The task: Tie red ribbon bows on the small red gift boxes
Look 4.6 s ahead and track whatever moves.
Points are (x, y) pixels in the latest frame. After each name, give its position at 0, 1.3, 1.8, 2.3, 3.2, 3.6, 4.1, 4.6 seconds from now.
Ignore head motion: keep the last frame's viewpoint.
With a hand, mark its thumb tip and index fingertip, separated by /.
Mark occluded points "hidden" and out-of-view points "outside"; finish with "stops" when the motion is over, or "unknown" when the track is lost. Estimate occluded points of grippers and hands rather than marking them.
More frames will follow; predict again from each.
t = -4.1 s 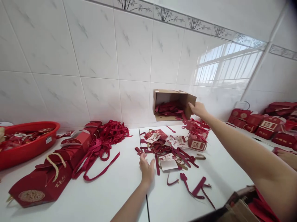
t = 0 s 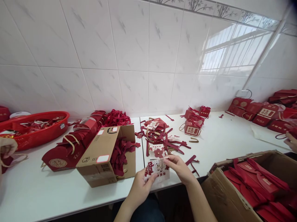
stack of red and white printed cards: (157, 170) (146, 178) (148, 180) (150, 184) (147, 181) (147, 175) (150, 179) (142, 179)
red and white printed card: (157, 151) (157, 151) (165, 150) (171, 148) hidden hidden hidden hidden
red and white printed card: (174, 139) (174, 139) (174, 139) (174, 139) (180, 127) hidden hidden hidden
red and white printed card: (152, 125) (152, 125) (152, 125) (152, 125) (152, 125) (152, 125) (155, 121) (158, 117)
left hand: (157, 173)/(158, 166) (142, 180)/(133, 169) (142, 181)/(137, 168) (142, 184)/(142, 171) (142, 180)/(141, 169) (142, 178)/(139, 167) (144, 180)/(138, 166) (144, 186)/(126, 171)
right hand: (162, 162)/(161, 165) (168, 176)/(156, 171) (165, 149)/(167, 151) (180, 147)/(177, 149) (182, 128)/(187, 124) (162, 167)/(154, 165) unknown

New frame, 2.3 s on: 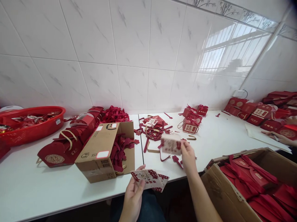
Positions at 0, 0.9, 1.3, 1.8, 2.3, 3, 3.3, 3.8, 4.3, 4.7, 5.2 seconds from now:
stack of red and white printed cards: (149, 179) (147, 177) (147, 171) (150, 175) (142, 174) (147, 169) (144, 172) (150, 172) (147, 170) outside (150, 197)
red and white printed card: (174, 133) (179, 125) hidden hidden hidden hidden hidden hidden hidden hidden hidden
red and white printed card: (151, 122) (151, 122) (151, 122) (154, 119) (158, 115) hidden hidden hidden hidden hidden hidden
left hand: (143, 180)/(142, 167) (142, 176)/(140, 165) (143, 173)/(139, 163) (144, 175)/(138, 163) (144, 181)/(127, 167) (143, 172)/(140, 162) (142, 175)/(138, 164) (140, 164)/(144, 163) (140, 166)/(141, 165) (149, 194)/(149, 202) (126, 194)/(126, 187)
right hand: (180, 143)/(176, 146) (181, 126)/(186, 122) (162, 163)/(154, 161) unknown

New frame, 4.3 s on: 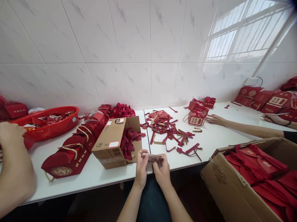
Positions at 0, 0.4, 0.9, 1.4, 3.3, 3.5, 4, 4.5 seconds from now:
stack of red and white printed cards: (153, 157) (159, 201) (157, 180) (155, 175) (151, 162) stops
large bunch of red straps: (162, 126) (162, 126) (162, 126) (162, 126) (157, 123) (156, 125) (150, 114) (118, 144)
left hand: (146, 153)/(148, 153) (154, 175)/(155, 182) (135, 175)/(135, 171) (141, 174)/(138, 170) (123, 158)/(89, 150) (130, 156)/(92, 151) (120, 152)/(84, 153) (103, 155)/(89, 152)
right hand: (155, 161)/(156, 159) (156, 196)/(155, 193) (156, 186)/(156, 186) (154, 192)/(155, 186) (161, 130)/(160, 126) (162, 130)/(160, 128) (151, 113)/(149, 110) (114, 141)/(110, 140)

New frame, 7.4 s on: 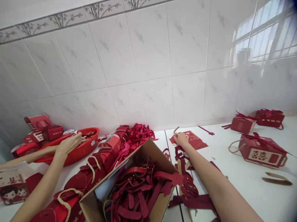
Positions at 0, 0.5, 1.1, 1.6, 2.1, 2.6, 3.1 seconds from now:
small open cardboard box: hidden (130, 194) (132, 192) (131, 191) (134, 188) (134, 189) (133, 196)
bunch of red straps: (187, 182) (187, 182) (204, 202) (190, 172) (199, 170) (229, 175) outside
right hand: (176, 135)/(177, 137) (205, 152)/(207, 154) (214, 218)/(196, 162) (187, 174)/(185, 167) (202, 165)/(194, 160) (206, 146)/(202, 140) (125, 195)/(123, 192)

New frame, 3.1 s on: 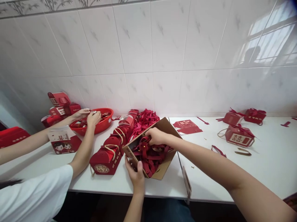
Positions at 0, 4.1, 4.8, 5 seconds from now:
small open cardboard box: (151, 149) (145, 144) stops
small bunch of red and gold straps: hidden hidden (193, 127) (190, 114)

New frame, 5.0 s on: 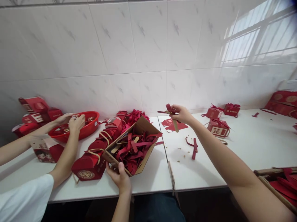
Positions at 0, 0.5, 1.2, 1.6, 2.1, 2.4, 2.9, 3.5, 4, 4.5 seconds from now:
small bunch of red and gold straps: (171, 113) (130, 145) hidden hidden hidden hidden hidden hidden hidden hidden
single red strap: (159, 143) (159, 143) (159, 143) (159, 143) (157, 146) (158, 145) (158, 145) (158, 145) (158, 145) (141, 129)
right hand: (171, 117)/(167, 113) (138, 142)/(131, 138) (169, 135)/(166, 134) (164, 144)/(164, 144) (164, 150)/(164, 147) (167, 143)/(166, 142) (138, 149)/(136, 151) (164, 132)/(161, 132) (160, 143)/(161, 144) (147, 128)/(147, 129)

